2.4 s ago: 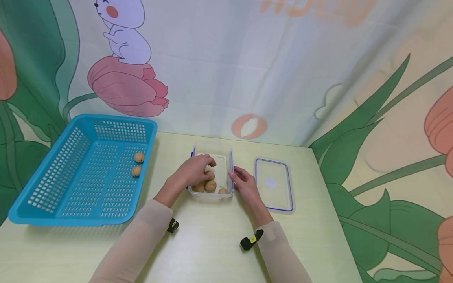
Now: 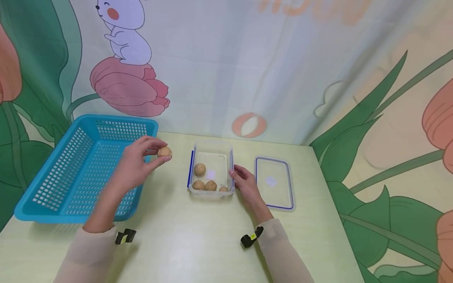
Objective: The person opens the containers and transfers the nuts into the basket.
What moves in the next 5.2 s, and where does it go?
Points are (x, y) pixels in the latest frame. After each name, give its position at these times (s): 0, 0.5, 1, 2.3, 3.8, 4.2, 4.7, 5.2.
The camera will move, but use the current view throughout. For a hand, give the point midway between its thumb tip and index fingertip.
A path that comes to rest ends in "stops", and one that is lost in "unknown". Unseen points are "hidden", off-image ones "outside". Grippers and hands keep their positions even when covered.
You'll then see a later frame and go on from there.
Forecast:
brown walnut: (164, 153) (137, 152) (129, 159) (113, 209) stops
left hand: (173, 151) (147, 149) (138, 155) (161, 153) (226, 179) (226, 183) (226, 186) (227, 179)

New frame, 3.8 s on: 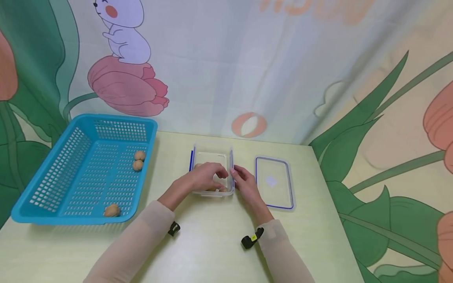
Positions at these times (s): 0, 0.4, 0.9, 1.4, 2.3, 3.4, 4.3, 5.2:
small brown walnut: (224, 189) (223, 188) (223, 189) (224, 183) (211, 175) (147, 159) (133, 161) (125, 170)
left hand: (226, 179) (226, 183) (226, 186) (227, 179) (215, 173) (155, 156) (142, 158) (142, 158)

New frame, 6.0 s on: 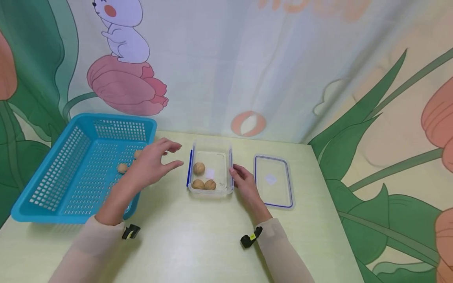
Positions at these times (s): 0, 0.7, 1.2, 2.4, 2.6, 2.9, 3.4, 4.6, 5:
brown walnut: (210, 185) (210, 185) (210, 185) (212, 185) (214, 182) (216, 177) (210, 168) (161, 157) (142, 155)
left hand: (186, 155) (216, 171) (218, 176) (218, 179) (219, 179) (220, 174) (215, 168) (168, 155) (149, 153)

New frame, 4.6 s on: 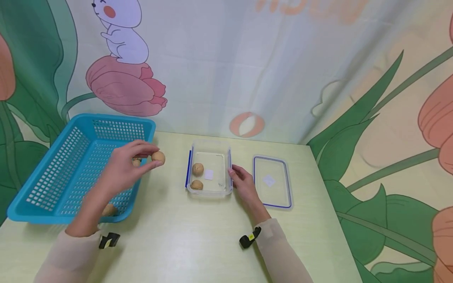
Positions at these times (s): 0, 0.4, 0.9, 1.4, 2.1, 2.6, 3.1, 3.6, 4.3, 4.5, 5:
brown walnut: (159, 158) (139, 156) (131, 158) (131, 161) (130, 162) (122, 168) (114, 175) (104, 183) stops
left hand: (166, 156) (147, 153) (139, 154) (140, 157) (140, 158) (141, 158) (157, 153) (192, 151) (208, 159) stops

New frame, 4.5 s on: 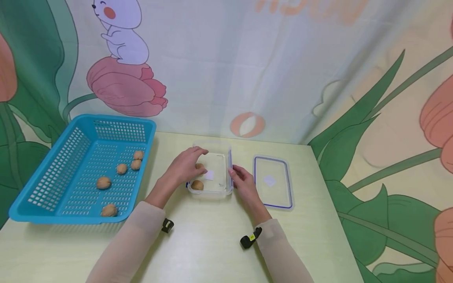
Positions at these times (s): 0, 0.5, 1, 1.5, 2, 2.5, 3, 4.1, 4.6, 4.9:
brown walnut: (200, 169) (200, 169) (199, 170) (200, 170) (202, 168) (206, 163) (201, 163) (142, 150) (131, 155) (131, 159)
left hand: (209, 160) (208, 163) (205, 165) (203, 164) (204, 162) (211, 162) (207, 162) (151, 149) (140, 152) (141, 157)

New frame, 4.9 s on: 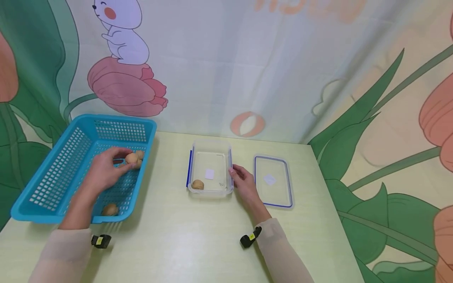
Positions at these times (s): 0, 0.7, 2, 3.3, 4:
brown walnut: (132, 159) (133, 162) (117, 199) stops
left hand: (141, 157) (142, 158) (197, 158) (206, 177) (202, 179)

